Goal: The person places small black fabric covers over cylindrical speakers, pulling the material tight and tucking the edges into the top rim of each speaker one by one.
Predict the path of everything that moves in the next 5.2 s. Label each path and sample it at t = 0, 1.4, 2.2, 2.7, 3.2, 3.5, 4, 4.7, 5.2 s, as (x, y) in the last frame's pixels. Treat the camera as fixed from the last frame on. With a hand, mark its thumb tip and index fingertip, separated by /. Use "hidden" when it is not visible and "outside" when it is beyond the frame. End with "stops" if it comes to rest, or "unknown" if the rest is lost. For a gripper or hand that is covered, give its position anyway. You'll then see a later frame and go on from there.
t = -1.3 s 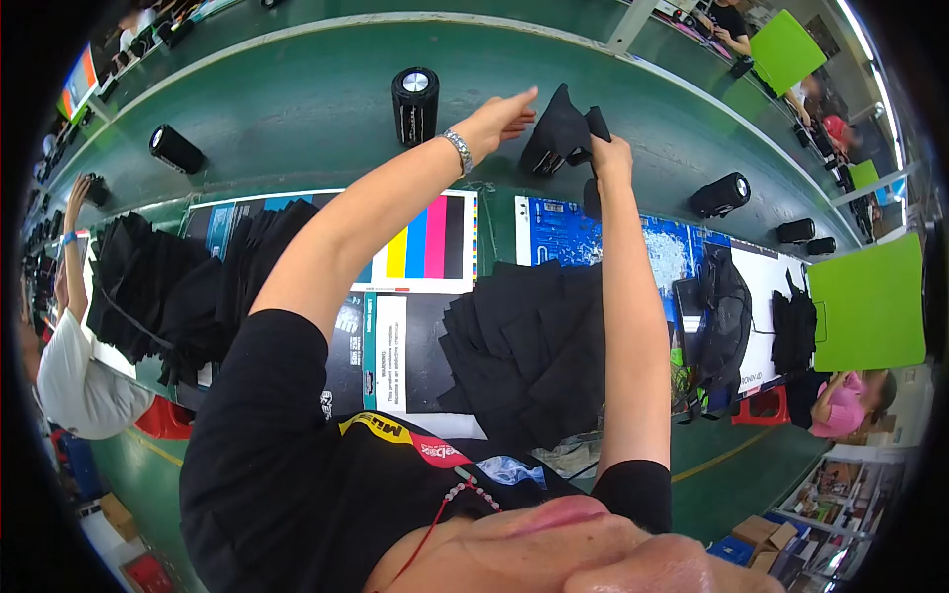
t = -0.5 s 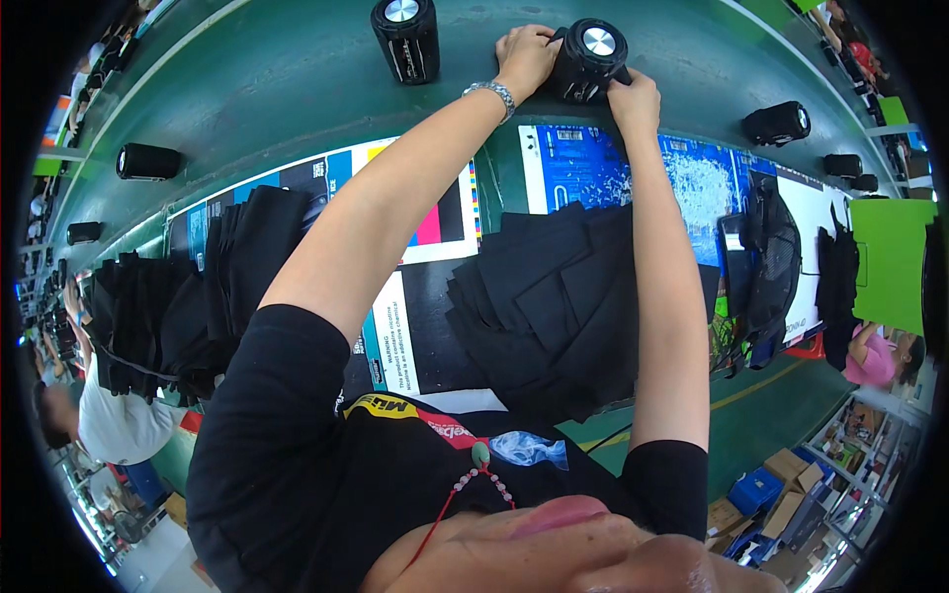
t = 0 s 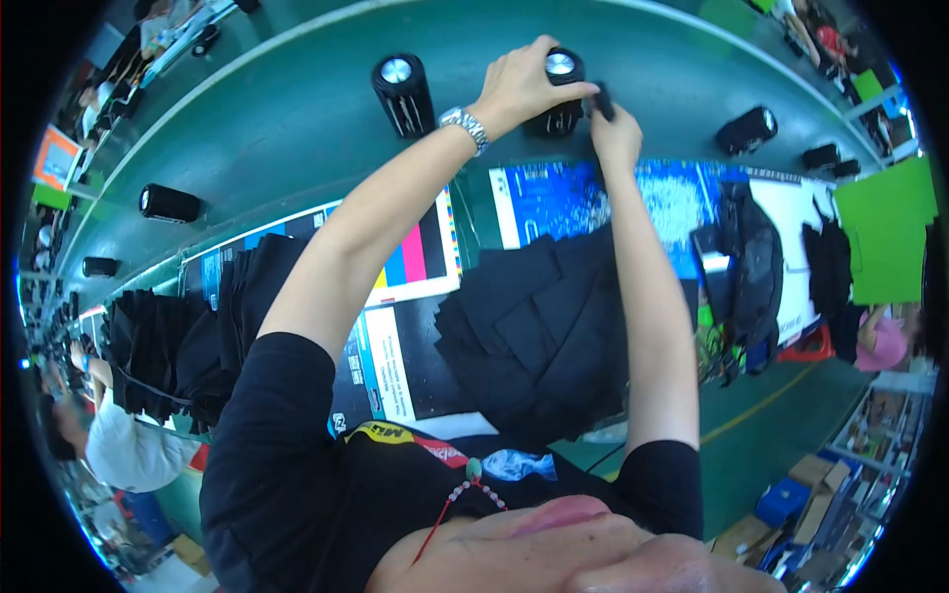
black cylindrical speaker: (558, 93) (619, 93) (621, 99) (662, 94) stops
black cylindrical speaker: (403, 95) (403, 95) (403, 95) (403, 95) (403, 95) (403, 95) (403, 95) (403, 95) (513, 103)
black fabric cover: (558, 110) (625, 80) (616, 109) (656, 98) stops
black fabric cover: (602, 101) (630, 97) (643, 85) (696, 140) (532, 118) (510, 130) (562, 129) (474, 91) (511, 92)
left hand: (591, 93)/(555, 49) (613, 54)/(604, 38) (576, 53)/(598, 78) (538, 83)/(546, 89) (487, 123)/(494, 121) (468, 115)/(477, 114) (527, 104)/(538, 103) (439, 76)/(449, 90) (500, 49)/(512, 65)
right hand: (587, 101)/(597, 108) (604, 114)/(612, 85) (633, 85)/(618, 86) (735, 112)/(706, 106) (609, 102)/(512, 87) (528, 122)/(507, 109) (592, 86)/(593, 82) (500, 68)/(499, 73) (527, 80)/(525, 88)

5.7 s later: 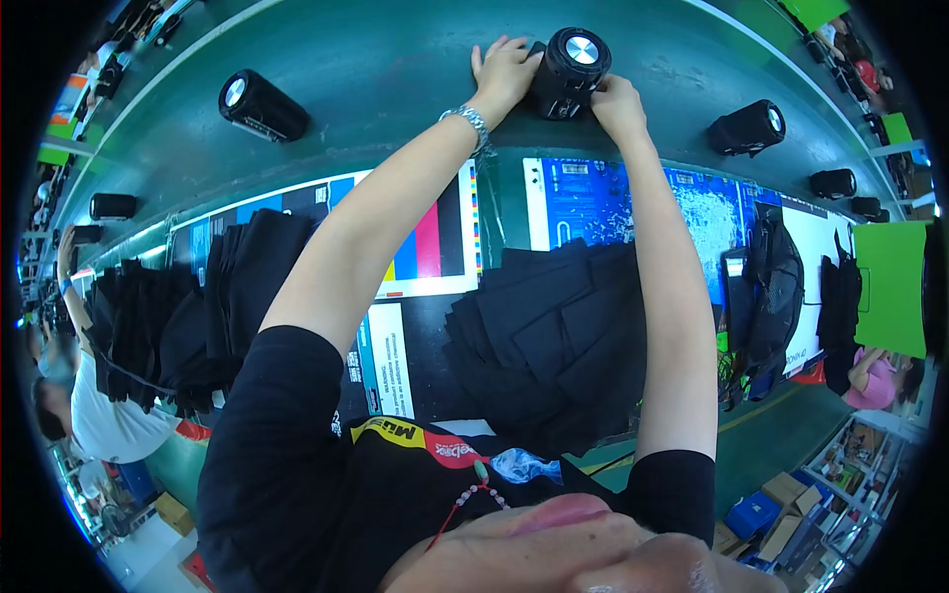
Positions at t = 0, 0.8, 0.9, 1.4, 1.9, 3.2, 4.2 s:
black cylindrical speaker: (568, 74) (562, 67) (548, 76) (564, 79) (597, 90) (610, 88) (724, 125)
black fabric cover: (562, 89) (551, 43) (542, 46) (555, 79) (594, 65) (608, 103) (719, 130)
left hand: (531, 46)/(536, 47) (495, 53)/(483, 43) (523, 39)/(518, 18) (577, 26)/(563, 29) outside (568, 32)/(609, 54) (276, 245)/(265, 238)
right hand: (591, 88)/(590, 89) (539, 71)/(591, 34) (519, 83)/(580, 37) (542, 70)/(593, 53) (683, 45)/(629, 35) (647, 54)/(620, 50) (413, 182)/(409, 174)

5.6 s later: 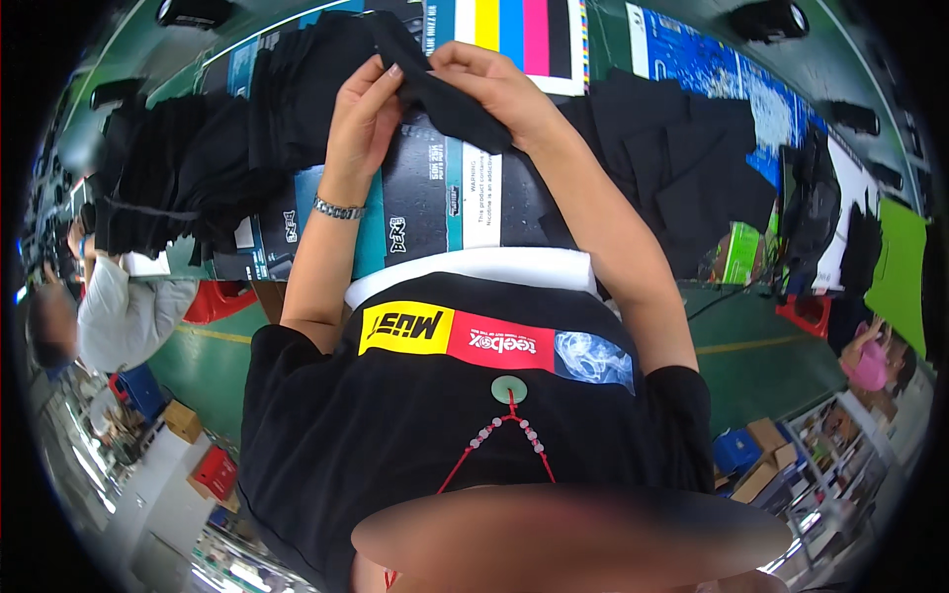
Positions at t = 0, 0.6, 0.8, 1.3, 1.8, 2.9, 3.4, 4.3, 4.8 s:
black fabric cover: (437, 92) outside outside outside outside outside outside outside outside
left hand: (395, 69)/(408, 59) outside outside outside outside outside outside outside outside
right hand: (430, 73)/(425, 77) outside outside outside outside outside outside outside outside

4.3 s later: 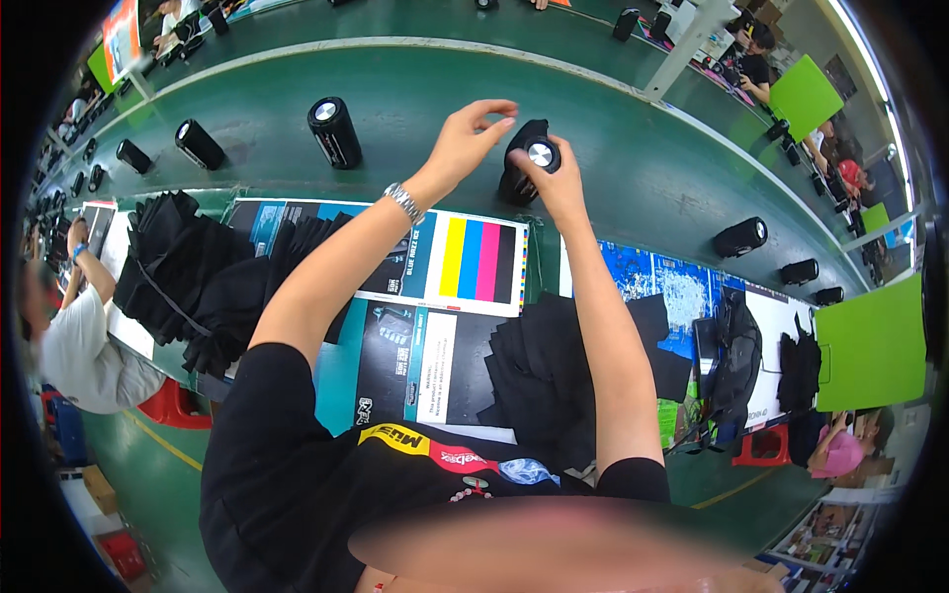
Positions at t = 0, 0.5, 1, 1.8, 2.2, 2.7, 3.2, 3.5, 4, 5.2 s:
black cylindrical speaker: (528, 169) (539, 174) (548, 169) (570, 181) (577, 179) (596, 189) (623, 186) (686, 222) stops
black fabric cover: (522, 163) (527, 178) (539, 167) (562, 180) (577, 173) (604, 178) (619, 197) (681, 226) stops
black fabric cover: hidden hidden hidden hidden hidden hidden hidden hidden (340, 245) (457, 235)
left hand: (514, 123)/(516, 109) (535, 136)/(527, 145) (550, 122)/(547, 118) (595, 144)/(570, 146) (617, 148)/(600, 140) (600, 104)/(601, 113) (589, 135)/(612, 160) (553, 160)/(550, 153) (367, 253)/(361, 240) (433, 204)/(446, 204)
right hand: (512, 159)/(543, 136) (528, 156)/(547, 150) (540, 153)/(560, 165) (567, 166)/(589, 158) (579, 159)/(587, 168) (671, 160)/(624, 150) (631, 152)/(617, 158) (678, 186)/(661, 186) (439, 229)/(435, 226) (493, 208)/(476, 199)

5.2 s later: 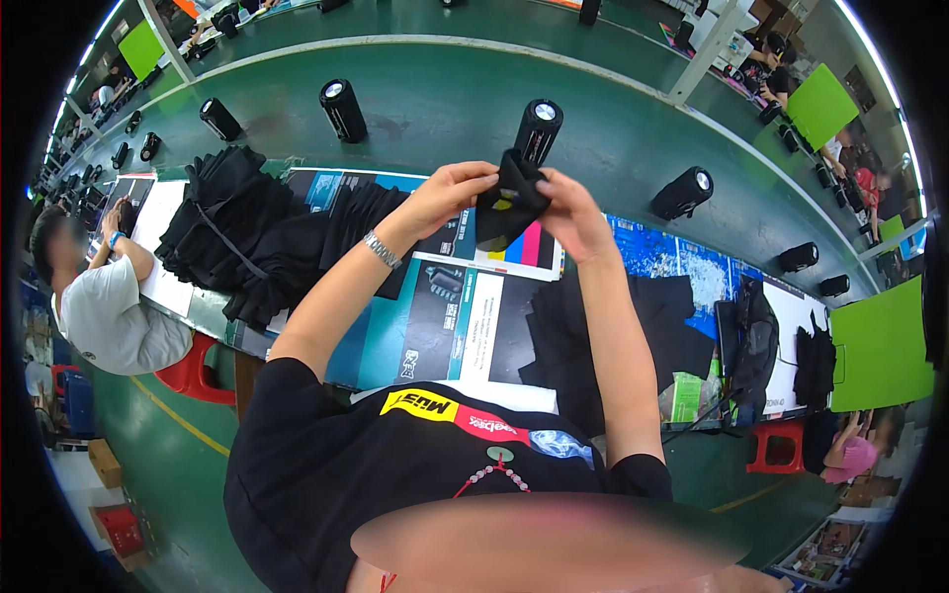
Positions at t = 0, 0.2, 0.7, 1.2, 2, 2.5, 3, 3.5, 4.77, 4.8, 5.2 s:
black cylindrical speaker: (537, 130) (537, 130) (537, 130) (566, 143) (586, 149) (569, 122) (559, 129) (568, 141) (602, 159) stops
black fabric cover: (509, 202) (534, 149) (553, 125) (557, 140) (569, 164) (558, 122) (554, 120) (566, 126) (608, 147) (608, 147) (600, 170)
left hand: (489, 173)/(499, 175) (514, 129)/(517, 126) (539, 113)/(540, 119) (560, 102)/(564, 111) (561, 136)/(550, 132) (545, 104)/(540, 112) (550, 92)/(550, 88) (580, 72)/(567, 72) (600, 90)/(600, 90) (591, 81)/(594, 85) (581, 117)/(606, 138)
right hand: (541, 179)/(526, 171) (560, 132)/(560, 127) (574, 111)/(575, 115) (579, 133)/(573, 135) (595, 163)/(592, 164) (589, 131)/(584, 139) (536, 151)/(567, 132) (555, 129)/(572, 134) (638, 131)/(611, 126) (658, 131)/(625, 126) (626, 135)/(602, 136)

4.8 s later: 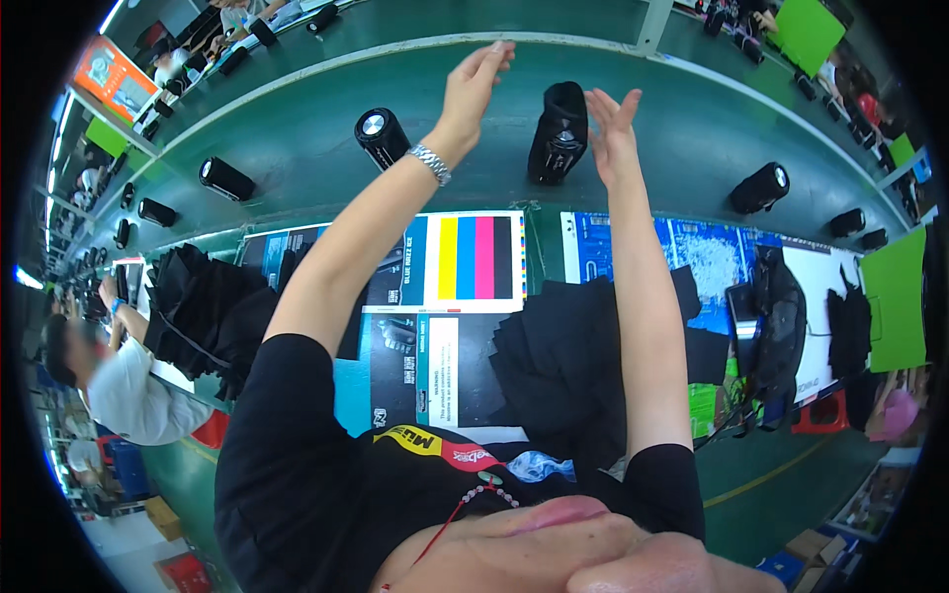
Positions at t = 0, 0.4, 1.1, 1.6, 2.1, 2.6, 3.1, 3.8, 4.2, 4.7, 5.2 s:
black cylindrical speaker: (558, 145) (551, 148) (483, 195) stops
black cylindrical speaker: (381, 136) (381, 136) (381, 136) (381, 136) (381, 136) (381, 136) (381, 136) (509, 142) (515, 143) (431, 147) (440, 155)
black fabric cover: (560, 129) (554, 160) (488, 200) stops
black fabric cover: hidden hidden (333, 290) (347, 285) (460, 214) (476, 112) (492, 119) (532, 158) (528, 159) (479, 125) (493, 156)
left hand: (510, 59)/(521, 60) (523, 100)/(559, 117) (362, 245)/(345, 232) (332, 273)/(330, 263) (428, 197)/(442, 186) (445, 99)/(450, 102) (471, 99)/(475, 114) (514, 133)/(508, 134) (504, 98)/(521, 115) (404, 120)/(428, 116) (500, 108)/(502, 113)
right hand: (617, 94)/(581, 95) (585, 105)/(558, 113) (612, 144)/(602, 151) (368, 254)/(360, 253) (485, 166)/(489, 165) (493, 89)/(500, 94) (506, 96)/(514, 107) (552, 141)/(541, 140) (558, 141)/(558, 148) (476, 127)/(522, 104) (482, 137)/(529, 112)

